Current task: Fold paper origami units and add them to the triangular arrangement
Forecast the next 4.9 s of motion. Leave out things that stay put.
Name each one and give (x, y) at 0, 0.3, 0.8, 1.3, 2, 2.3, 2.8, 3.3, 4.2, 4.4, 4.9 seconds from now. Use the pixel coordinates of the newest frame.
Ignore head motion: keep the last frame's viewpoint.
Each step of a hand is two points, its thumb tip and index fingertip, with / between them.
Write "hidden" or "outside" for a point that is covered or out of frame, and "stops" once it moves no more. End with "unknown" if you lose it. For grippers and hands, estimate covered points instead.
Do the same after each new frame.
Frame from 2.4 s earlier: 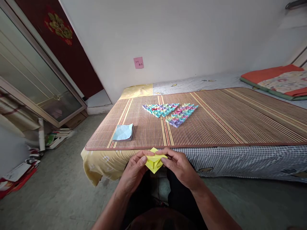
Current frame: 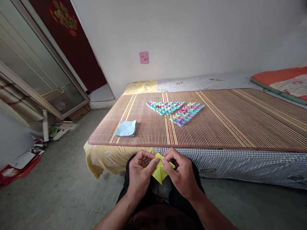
yellow folded origami paper: (161, 168) (161, 169) (159, 165) (158, 165) (163, 163) (164, 163) (164, 162) (163, 173) (161, 155) (159, 150) (164, 151)
left hand: (160, 158)/(155, 160) (161, 157)/(154, 150) (157, 154)/(151, 146) (156, 154)/(151, 147) (168, 167)/(159, 165) (165, 163)/(162, 166) (160, 157)/(160, 172) (165, 159)/(158, 164) (154, 154)/(152, 160) (154, 151)/(152, 156) (163, 160)/(159, 161)
right hand: (163, 158)/(167, 167) (163, 158)/(168, 166) (159, 160)/(165, 166) (163, 157)/(166, 166) (162, 157)/(167, 164) (162, 158)/(167, 164) (162, 158)/(168, 163) (160, 166)/(169, 170) (177, 146)/(169, 153) (160, 158)/(158, 153) (162, 154)/(162, 154)

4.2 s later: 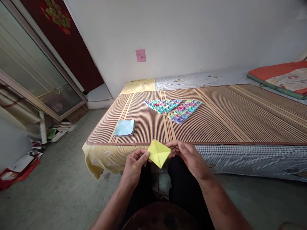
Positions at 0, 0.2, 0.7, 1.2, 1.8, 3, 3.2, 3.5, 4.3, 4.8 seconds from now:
left hand: (153, 152)/(151, 158) (152, 149)/(150, 155) (161, 158)/(158, 159) (158, 154)/(155, 156) (154, 152)/(153, 152) (155, 155)/(153, 159) (156, 154)/(153, 158) (155, 154)/(151, 159) (157, 156)/(155, 162) (158, 156)/(154, 161)
right hand: (174, 143)/(167, 151) (158, 157)/(156, 151) (160, 152)/(160, 152) (159, 156)/(161, 159) (163, 153)/(159, 152) (162, 152)/(165, 159) (163, 152)/(166, 159) (162, 152)/(166, 161) (160, 159)/(166, 167) (160, 159)/(165, 166)

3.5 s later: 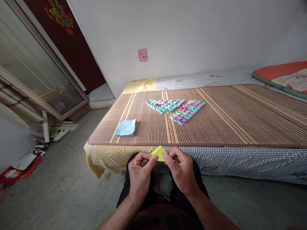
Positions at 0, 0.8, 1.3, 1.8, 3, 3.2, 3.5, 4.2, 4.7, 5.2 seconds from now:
yellow folded origami paper: (160, 154) (158, 160) (158, 160) (158, 160) (161, 158) (164, 159) (163, 168) (159, 163) (158, 163) (158, 161)
left hand: (157, 155)/(153, 160) (160, 158)/(157, 163) (160, 157)/(156, 162) (160, 156)/(153, 160) (163, 156)/(165, 167) (160, 154)/(166, 167) (172, 168)/(166, 172) (165, 161)/(165, 163) (164, 160)/(166, 162) (164, 157)/(162, 160)
right hand: (165, 153)/(169, 163) (162, 161)/(168, 168) (162, 161)/(168, 168) (162, 161)/(167, 167) (166, 150)/(167, 156) (166, 150)/(167, 157) (160, 159)/(164, 164) (161, 158)/(168, 169) (165, 153)/(170, 163) (162, 153)/(168, 164)

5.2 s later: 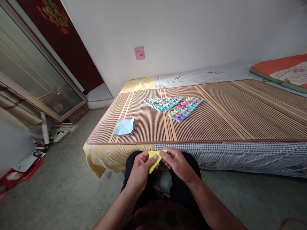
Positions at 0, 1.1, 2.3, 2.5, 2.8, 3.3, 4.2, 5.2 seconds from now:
yellow folded origami paper: (155, 159) (148, 152) (157, 157) (160, 156) (158, 153) (158, 154) (159, 155) (159, 157)
left hand: (161, 155)/(159, 158) (148, 145)/(147, 150) (154, 149)/(154, 155) (154, 149)/(153, 150) (163, 155)/(153, 154) (160, 157)/(156, 153) (153, 158)/(157, 154) (155, 157)/(153, 156)
right hand: (159, 151)/(165, 162) (153, 172)/(159, 176) (157, 158)/(159, 159) (159, 155)/(162, 156) (163, 151)/(162, 151) (161, 153)/(159, 152) (162, 154)/(155, 147) (157, 152)/(158, 155)

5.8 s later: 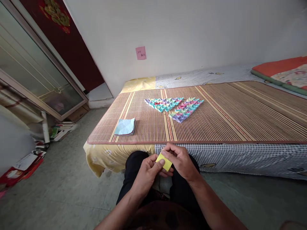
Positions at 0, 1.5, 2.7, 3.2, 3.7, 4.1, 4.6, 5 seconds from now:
yellow folded origami paper: (165, 162) (154, 158) (158, 154) (156, 154) (157, 151) (157, 154) (158, 157) (159, 159)
left hand: (168, 159)/(169, 164) (155, 149)/(154, 154) (157, 153)/(154, 157) (155, 154)/(152, 147) (156, 155)/(155, 154) (153, 150)/(151, 154) (157, 152)/(154, 156) (157, 153)/(155, 156)
right hand: (161, 152)/(163, 158) (158, 160)/(150, 155) (158, 152)/(161, 157) (158, 151)/(161, 158) (160, 153)/(156, 153) (158, 156)/(155, 159) (157, 156)/(158, 159) (158, 155)/(159, 159)

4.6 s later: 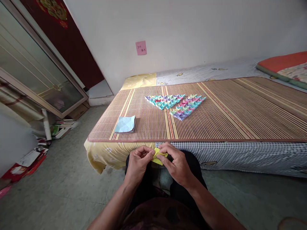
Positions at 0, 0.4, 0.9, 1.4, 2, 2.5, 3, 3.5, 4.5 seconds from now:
yellow folded origami paper: (159, 156) (160, 158) (160, 159) (158, 157) (160, 161) (159, 152) (158, 145) (160, 146) (159, 154)
right hand: (157, 154)/(159, 158) (158, 153)/(160, 157) (157, 154)/(161, 159) (158, 153)/(161, 159) (159, 153)/(166, 162) (153, 156)/(154, 158) (159, 150)/(160, 156) (158, 150)/(158, 146) (168, 152)/(159, 152)

